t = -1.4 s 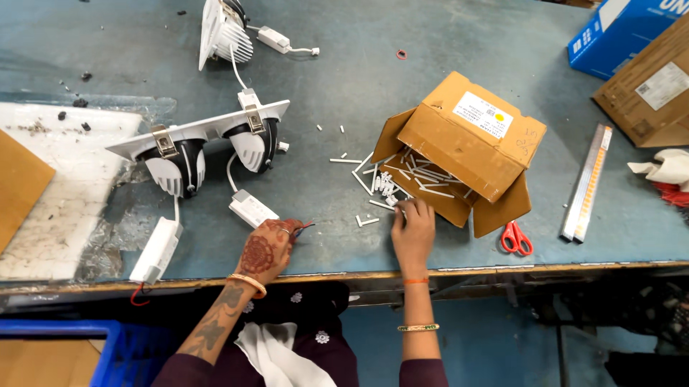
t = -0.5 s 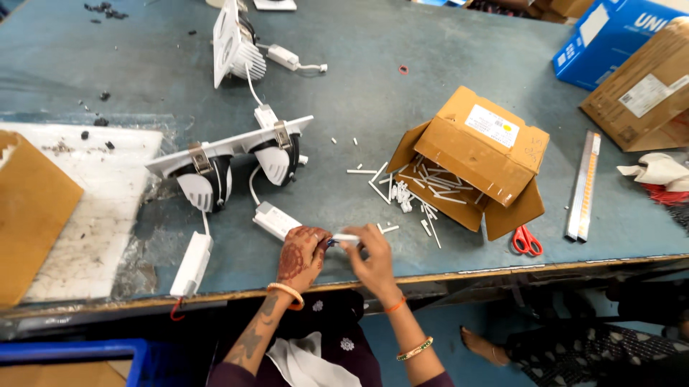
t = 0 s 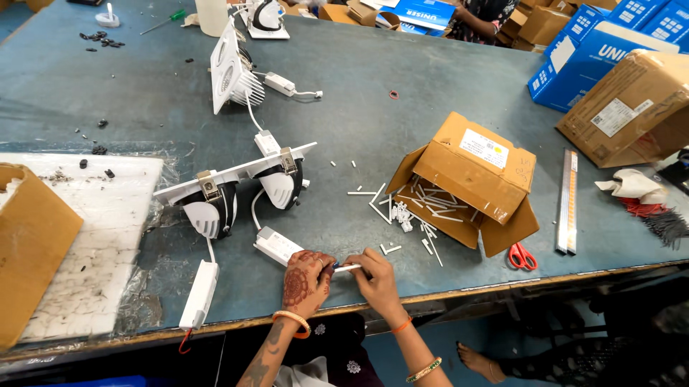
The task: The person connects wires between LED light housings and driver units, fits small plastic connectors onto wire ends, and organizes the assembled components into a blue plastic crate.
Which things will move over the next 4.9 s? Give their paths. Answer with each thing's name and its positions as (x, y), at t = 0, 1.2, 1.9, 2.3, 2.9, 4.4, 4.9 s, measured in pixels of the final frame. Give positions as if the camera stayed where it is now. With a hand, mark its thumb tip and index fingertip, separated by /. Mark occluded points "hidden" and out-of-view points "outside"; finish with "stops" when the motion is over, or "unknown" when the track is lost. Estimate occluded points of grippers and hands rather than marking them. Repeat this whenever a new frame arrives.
white LED driver with printed label: (279, 246) (279, 246) (279, 246) (279, 246) (279, 246) (299, 251) (302, 251)
white wire sleeve: (348, 268) (368, 273) (357, 268) (353, 268) (359, 269) (324, 265) (323, 264)
left hand: (332, 267)/(334, 262) (339, 265)/(339, 263) (337, 268)/(339, 262) (334, 274)/(343, 266) (335, 273)/(342, 266) (306, 271)/(316, 244) (305, 270)/(316, 243)
right hand: (353, 269)/(348, 261) (375, 274)/(376, 270) (357, 269)/(354, 262) (358, 267)/(353, 262) (352, 271)/(354, 265) (327, 269)/(324, 265) (325, 265)/(326, 263)

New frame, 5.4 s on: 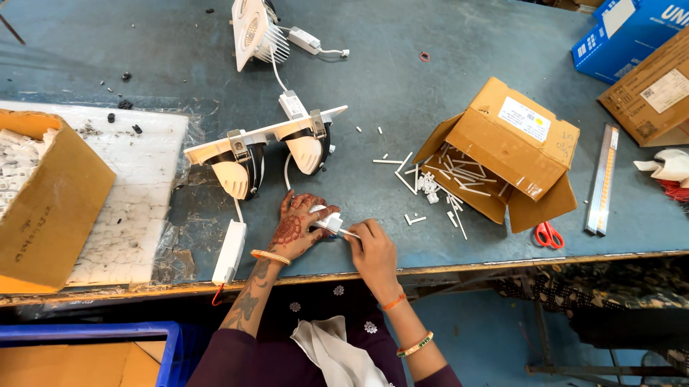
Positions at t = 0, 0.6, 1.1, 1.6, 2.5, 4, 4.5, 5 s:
white LED driver with printed label: (323, 217) (323, 216) (324, 212) (321, 213) (306, 212) (296, 209) stops
white wire sleeve: (350, 233) (354, 230) (357, 228) hidden hidden hidden (326, 220) hidden
left hand: (327, 236)/(338, 211) (327, 234)/(337, 210) (328, 229)/(334, 204) (367, 240)/(376, 233) (354, 228)/(355, 224) stops
right hand: (347, 235)/(351, 229) (346, 231)/(345, 230) (383, 240)/(381, 229) (383, 237)/(382, 232) (380, 217)/(381, 211) (374, 227)/(371, 217) (368, 230)/(366, 220) (364, 228)/(363, 215)

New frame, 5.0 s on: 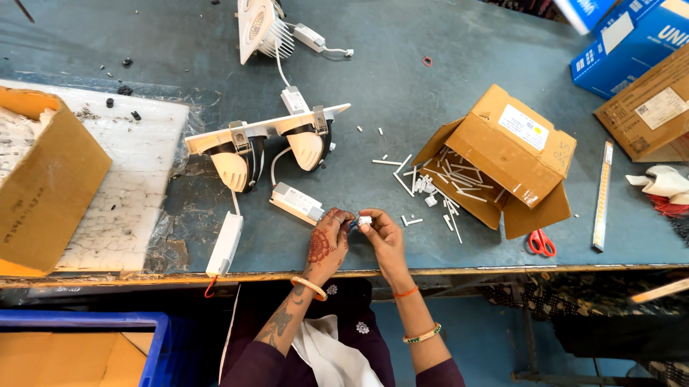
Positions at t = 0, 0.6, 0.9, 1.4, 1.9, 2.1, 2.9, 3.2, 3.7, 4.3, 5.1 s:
small white plastic connector: (365, 220) (361, 216) (363, 215) (359, 218) (357, 216) (360, 217) (353, 221) stops

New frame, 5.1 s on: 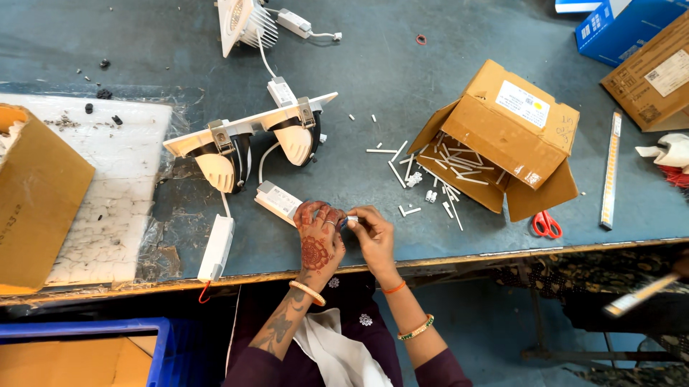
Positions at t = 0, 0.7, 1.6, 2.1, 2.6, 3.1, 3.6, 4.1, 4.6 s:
white LED driver with printed label: (279, 202) (279, 202) (283, 202) (315, 155) (330, 156) stops
plain white LED driver: (216, 248) (216, 248) (216, 248) (216, 248) (216, 248) (216, 248) (248, 229) (278, 198) (279, 204)
white wire sleeve: hidden hidden hidden (351, 101) (353, 132) stops
small white plastic connector: (352, 219) (353, 216) (352, 219) (353, 88) (358, 117) stops
white wire sleeve: hidden hidden hidden hidden hidden hidden (386, 195) (365, 212) (356, 216)
left hand: (338, 228)/(341, 215) (338, 222)/(342, 213) (344, 222)/(345, 214) (353, 110)/(354, 91) (237, 221)/(248, 186) (139, 297)/(161, 265) (265, 265)/(274, 254) (328, 212)/(338, 199) (334, 222)/(343, 212)
right hand: (349, 222)/(348, 215) (354, 219)/(351, 213) (463, 202)/(462, 196) (457, 201)/(456, 198) (468, 191)/(467, 182) (469, 180)/(468, 177) (390, 199)/(385, 191) (343, 224)/(354, 202) (348, 215)/(350, 218)

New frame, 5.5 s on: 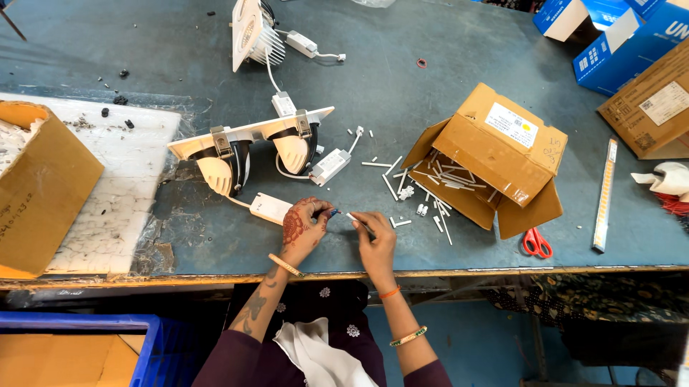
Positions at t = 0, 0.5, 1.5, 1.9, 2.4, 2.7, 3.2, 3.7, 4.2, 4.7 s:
white wire sleeve: (354, 218) (348, 218) (332, 223) (314, 219) (312, 221) (311, 221) (309, 221) (322, 220) stops
left hand: (331, 211)/(331, 209) (332, 212)/(331, 210) (321, 230)/(327, 206) (306, 234)/(315, 201) (295, 233)/(309, 199) (294, 231)/(309, 199) (294, 232)/(310, 201) (294, 228)/(310, 200) (293, 228)/(306, 199) (292, 226)/(303, 193)
right hand: (356, 222)/(352, 211) (354, 222)/(349, 213) (336, 222)/(334, 221) (318, 220)/(316, 218) (316, 220)/(316, 217) (313, 219)/(313, 218) (315, 219)/(315, 218) (321, 228)/(325, 212) (332, 230)/(336, 219) (306, 216)/(309, 212)

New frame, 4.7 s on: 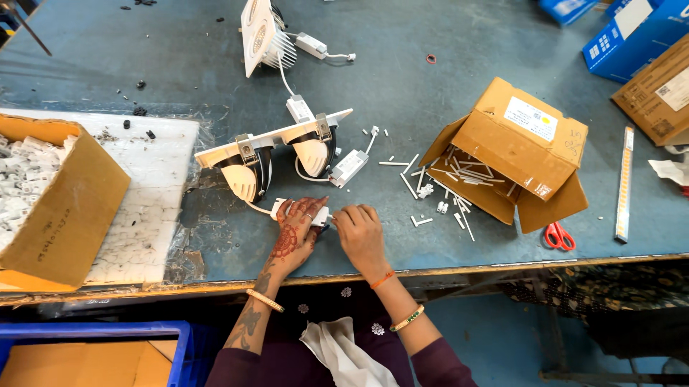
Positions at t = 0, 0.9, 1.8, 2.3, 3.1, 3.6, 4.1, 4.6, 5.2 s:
white wire sleeve: (343, 221) (334, 217) (334, 219) (341, 220) (341, 218) (350, 215) (360, 211) (355, 208) (353, 212)
red-handled scissors: (558, 235) (558, 235) (558, 235) (558, 235) (558, 235) (558, 235) (562, 235) (561, 253) (595, 282)
left hand: (317, 230)/(328, 197) (318, 229)/(329, 199) (318, 229)/(328, 198) (319, 228)/(325, 196) (318, 229)/(329, 201) (362, 249)/(376, 234) (350, 225)/(358, 218) (344, 223)/(351, 214) (342, 226)/(349, 214)
right hand: (332, 220)/(335, 215) (340, 221)/(338, 222) (337, 220)/(337, 217) (347, 210)/(345, 207) (354, 226)/(355, 221) (381, 237)/(380, 233) (575, 233)/(585, 229) (563, 266)/(574, 268) (567, 282)/(569, 286)

